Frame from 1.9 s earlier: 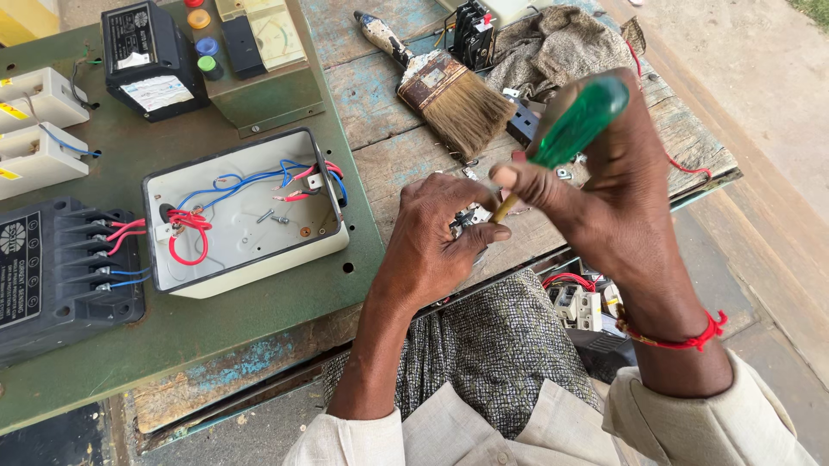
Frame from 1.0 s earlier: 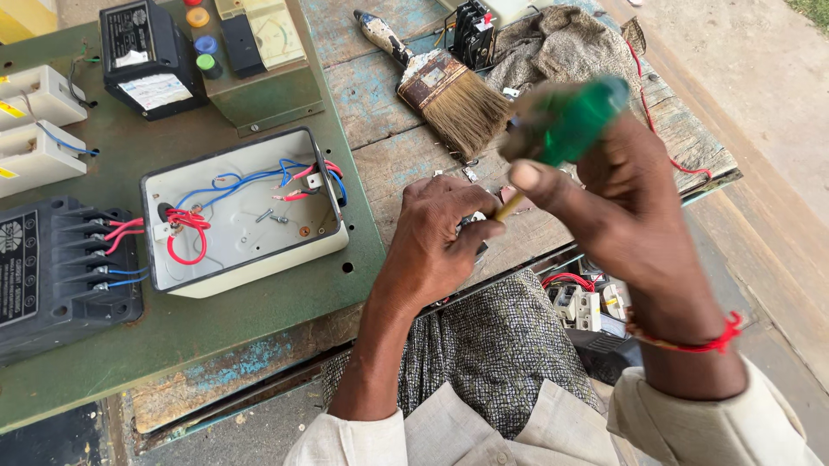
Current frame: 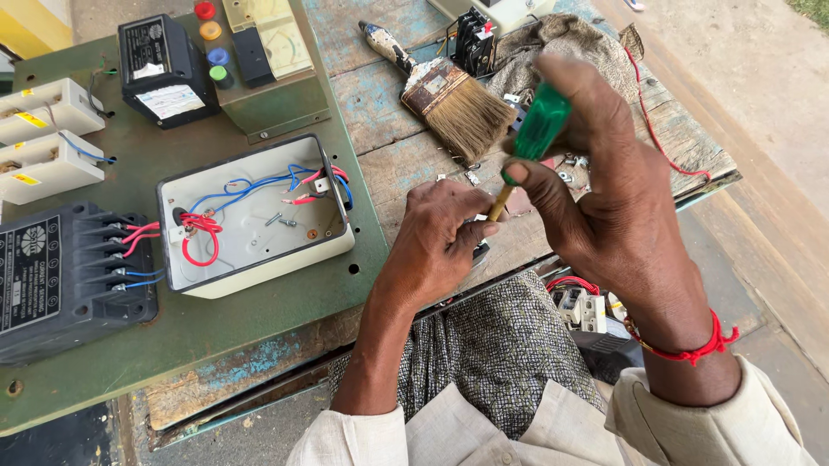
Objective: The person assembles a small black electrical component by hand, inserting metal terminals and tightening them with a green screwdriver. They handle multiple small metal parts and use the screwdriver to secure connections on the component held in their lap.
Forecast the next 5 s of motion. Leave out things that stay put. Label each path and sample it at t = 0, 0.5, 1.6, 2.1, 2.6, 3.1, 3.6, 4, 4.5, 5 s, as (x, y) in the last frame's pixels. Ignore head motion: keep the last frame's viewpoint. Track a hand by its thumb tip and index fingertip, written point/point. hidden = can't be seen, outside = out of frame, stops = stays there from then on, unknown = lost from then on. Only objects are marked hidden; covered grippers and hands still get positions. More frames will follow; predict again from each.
green-handled screwdriver: (523, 155) (535, 169) (514, 193) (490, 207) (479, 158) (468, 194) (451, 163) stops
black contactor terminal block: (477, 243) (470, 229) (458, 235) (456, 241) (447, 236) (446, 237) (453, 225) (455, 223) (453, 233) (455, 234)
left hand: (501, 230)/(499, 211) (504, 239)/(496, 216) (477, 261)/(467, 209) (478, 265)/(448, 189) (467, 261)/(425, 188) (435, 274)/(441, 182) (458, 259)/(434, 189) (479, 250)/(422, 197) (491, 261)/(416, 198) (466, 277)/(445, 178)
right hand: (507, 170)/(558, 67) (498, 174)/(534, 89) (576, 69)/(540, 150) (530, 70)/(530, 147) (441, 71)/(453, 81) (425, 146)/(408, 116) (473, 217)/(472, 190) (469, 225)/(466, 190) (520, 193)/(513, 173) (564, 178)/(562, 170)

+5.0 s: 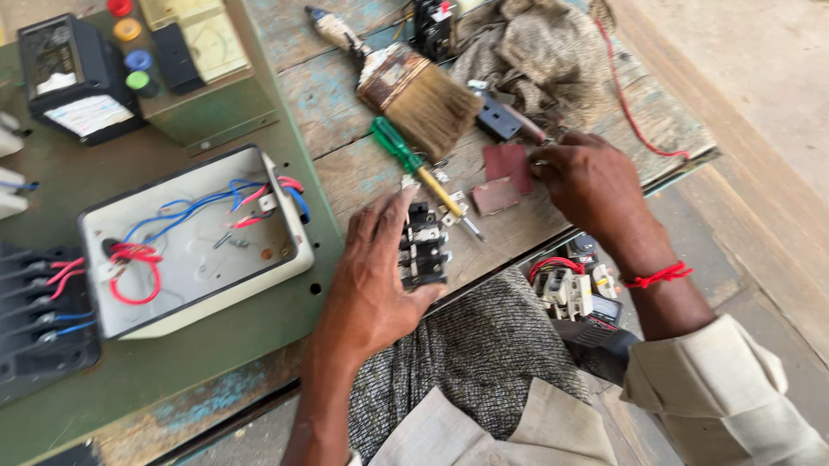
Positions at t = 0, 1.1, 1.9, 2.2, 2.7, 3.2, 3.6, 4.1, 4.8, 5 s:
black contactor terminal block: (421, 246) (412, 248) (408, 247) (400, 245) (389, 248) (383, 250) (390, 255) stops
flat metal terminal plate: (409, 183) (409, 183) (409, 183) (409, 183) (415, 181) (420, 179) (426, 190) (428, 202) (422, 215) (417, 224)
left hand: (438, 291)/(405, 186) (444, 287)/(395, 196) (437, 280)/(383, 188) (425, 282)/(369, 191) (418, 285)/(366, 195) (394, 291)/(354, 192) (435, 299)/(370, 195) (436, 295)/(380, 197) stops
right hand: (538, 170)/(535, 161) (542, 168)/(545, 159) (470, 207)/(459, 189) (467, 201)/(460, 190) (404, 194)/(400, 176) (415, 189)/(410, 173) (422, 188)/(425, 182) (433, 205)/(420, 191) (422, 213)/(421, 207) (431, 207)/(432, 203)

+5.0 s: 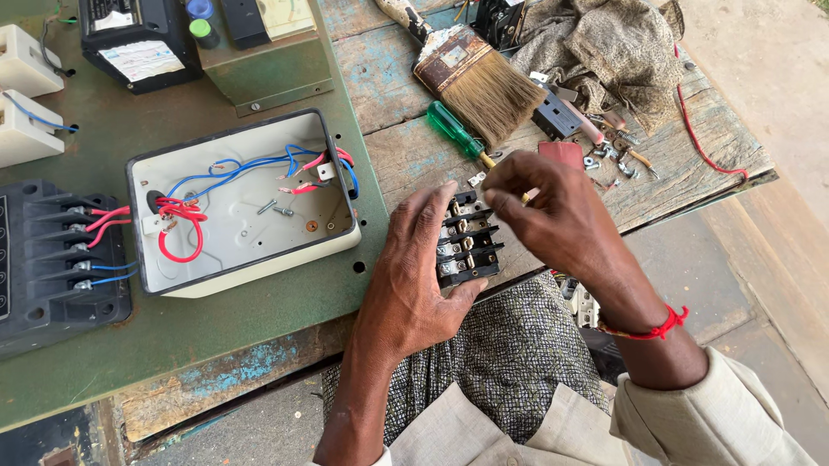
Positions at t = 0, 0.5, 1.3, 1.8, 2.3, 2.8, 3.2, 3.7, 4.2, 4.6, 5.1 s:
flat metal terminal plate: (469, 214) (484, 201) hidden hidden hidden (474, 210) (466, 211) hidden hidden hidden hidden
small screw with washer: hidden (614, 164) (601, 166) (566, 210) (533, 215) (489, 203) (484, 205) (477, 205) stops
left hand: (483, 284)/(445, 180) (490, 280)/(453, 184) (594, 233)/(602, 187) (556, 218)/(568, 188) (523, 219)/(532, 200) (504, 281)/(458, 186) (504, 282)/(463, 188) stops
right hand: (491, 197)/(491, 194) (625, 162)/(622, 149) (611, 178)/(609, 170) (579, 211)/(559, 196) (547, 213)/(526, 214) (507, 197)/(499, 206) (497, 194)/(497, 205) (480, 203)/(484, 208) stops

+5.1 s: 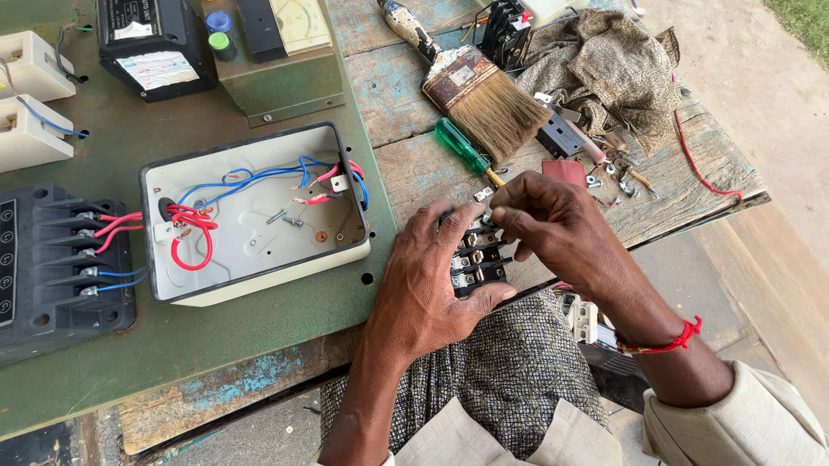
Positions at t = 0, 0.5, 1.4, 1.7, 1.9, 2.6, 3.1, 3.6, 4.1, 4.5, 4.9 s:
green-handled screwdriver: (486, 170) (486, 170) (486, 170) (486, 170) (486, 170) (486, 170) (488, 167) (609, 122) (588, 133) (587, 165) (544, 150)
black contactor terminal block: (477, 255) (478, 255) (482, 267) (485, 275) (486, 277) (486, 269) (480, 261) (486, 263) (481, 265) stops
small screw with washer: (487, 217) (486, 219) (496, 229) (498, 235) (502, 239) (501, 234) (492, 222) (495, 230) (491, 230) (486, 230) hidden
left hand: (514, 294)/(478, 202) (514, 295)/(478, 203) (507, 315)/(481, 211) (509, 324)/(484, 222) (509, 324)/(485, 226) (509, 318)/(482, 228) (508, 303)/(473, 211) (508, 270)/(496, 209) (498, 263)/(492, 217) stops
right hand: (496, 213)/(492, 216) (493, 216)/(487, 215) (513, 217)/(499, 215) (512, 245)/(508, 240) (519, 249)/(515, 241) (519, 221)/(525, 237) (509, 183)/(524, 188) (565, 160)/(566, 146) (552, 177)/(550, 160) (537, 200)/(545, 181) (503, 195)/(527, 163)

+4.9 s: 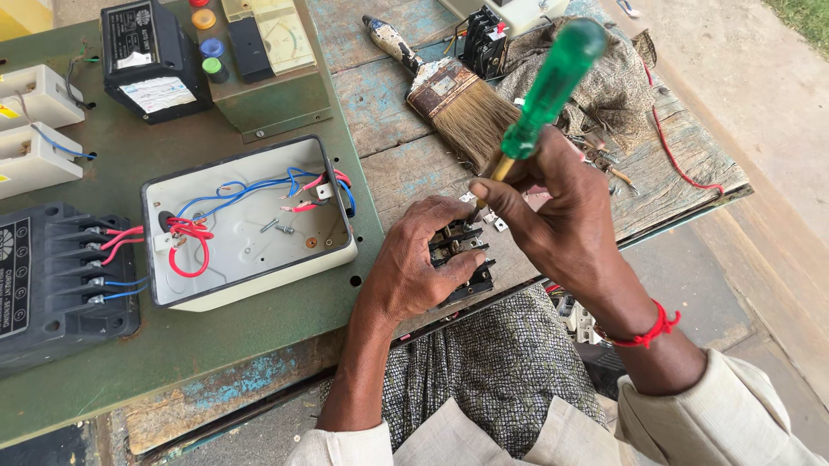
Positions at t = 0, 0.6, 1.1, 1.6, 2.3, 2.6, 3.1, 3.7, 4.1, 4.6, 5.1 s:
green-handled screwdriver: (514, 148) (519, 155) (523, 158) (513, 160) (524, 160) (517, 157) (516, 160) (518, 162) (525, 160) (518, 158) (513, 167)
left hand: (480, 258)/(470, 213) (483, 255)/(474, 214) (485, 257)/(473, 215) (482, 254)/(475, 212) (492, 208)/(492, 191) (494, 209)/(496, 178) (493, 215)/(498, 185) (499, 209)/(501, 191) (498, 203)/(499, 190) (490, 211)/(490, 191) (489, 212)/(491, 193)
right hand: (477, 190)/(497, 159) (473, 201)/(472, 186) (480, 205)/(484, 182) (472, 204)/(495, 172) (490, 202)/(491, 183) (478, 201)/(489, 184) (474, 200)/(489, 184) (480, 203)/(488, 182) (483, 201)/(491, 183) (471, 198)/(490, 187) (476, 205)/(493, 187)

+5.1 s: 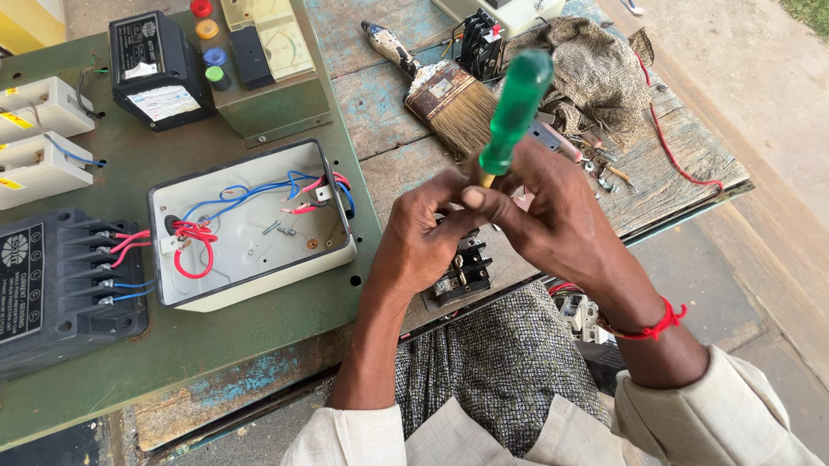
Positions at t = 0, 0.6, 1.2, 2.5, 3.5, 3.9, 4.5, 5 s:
green-handled screwdriver: (494, 164) (518, 150) (500, 130) (513, 122) (446, 184) (460, 186) stops
left hand: (480, 210)/(482, 191) (490, 209)/(478, 202) (489, 232)/(483, 201) (476, 223)/(482, 212) (472, 214)/(468, 208) (475, 217)/(468, 208) (462, 218)/(457, 194) (500, 288)/(458, 194)
right hand: (464, 203)/(481, 186) (588, 118)/(489, 148) (522, 40)/(498, 145) outside/(535, 90) (427, 164)/(427, 131) (611, 183)/(608, 169) (602, 188)/(600, 180) (537, 222)/(530, 204)

